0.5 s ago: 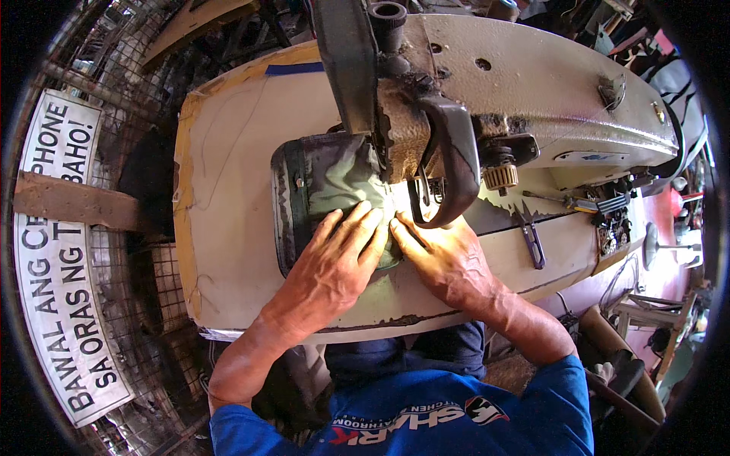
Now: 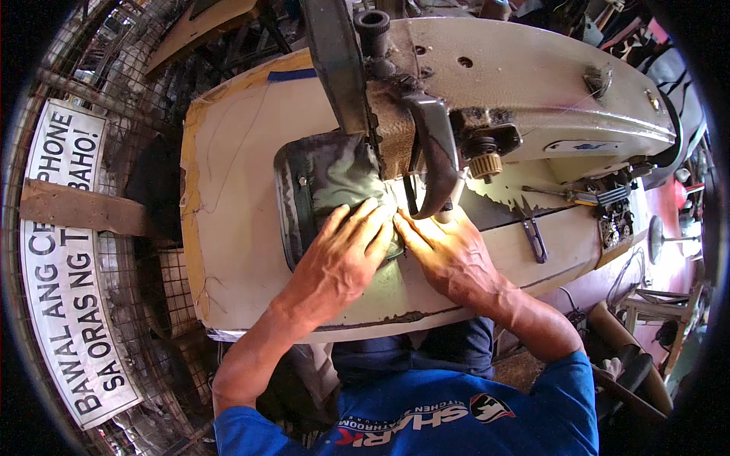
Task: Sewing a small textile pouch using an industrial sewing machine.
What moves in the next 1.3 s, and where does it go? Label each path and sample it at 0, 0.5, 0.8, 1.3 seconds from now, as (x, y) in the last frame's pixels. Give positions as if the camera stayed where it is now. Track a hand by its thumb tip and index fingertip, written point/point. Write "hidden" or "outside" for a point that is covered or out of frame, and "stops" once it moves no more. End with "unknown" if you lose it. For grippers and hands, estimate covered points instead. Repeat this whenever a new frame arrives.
dark green zippered fabric pouch: (336, 201) (327, 190) (344, 182) (318, 188)
black sewing machine handwheel: (674, 141) (663, 123) (662, 126) (646, 117)
left hand: (374, 258)/(387, 224) (357, 238)/(380, 208) (359, 222)/(342, 182) (274, 177)/(258, 156)
right hand: (422, 251)/(403, 220) (660, 136)/(661, 116) (664, 99)/(663, 87) (658, 123)/(661, 110)

